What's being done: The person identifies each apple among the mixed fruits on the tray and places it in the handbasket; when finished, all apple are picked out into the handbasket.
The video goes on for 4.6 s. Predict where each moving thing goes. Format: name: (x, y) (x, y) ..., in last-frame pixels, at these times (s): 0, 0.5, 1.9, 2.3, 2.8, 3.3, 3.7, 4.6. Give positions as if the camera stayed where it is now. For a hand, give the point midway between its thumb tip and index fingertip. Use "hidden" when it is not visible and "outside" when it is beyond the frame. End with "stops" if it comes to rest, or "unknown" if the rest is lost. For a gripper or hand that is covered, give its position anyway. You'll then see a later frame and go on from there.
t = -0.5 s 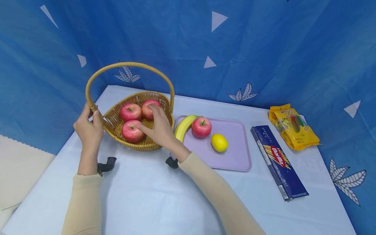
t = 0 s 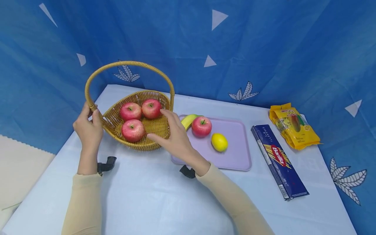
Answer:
right hand: (153, 122) (186, 118) (204, 118) (203, 120) stops

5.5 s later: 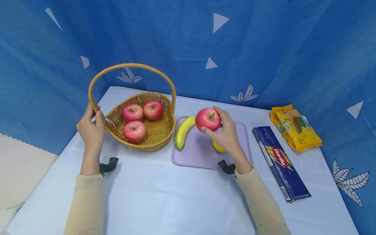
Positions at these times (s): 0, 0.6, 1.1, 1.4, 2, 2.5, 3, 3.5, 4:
red apple: (208, 121) (193, 123) (169, 123) (156, 124) (153, 124) (152, 126) stops
right hand: (208, 118) (191, 121) (166, 121) (152, 122) (149, 122) (149, 125) (149, 126) stops

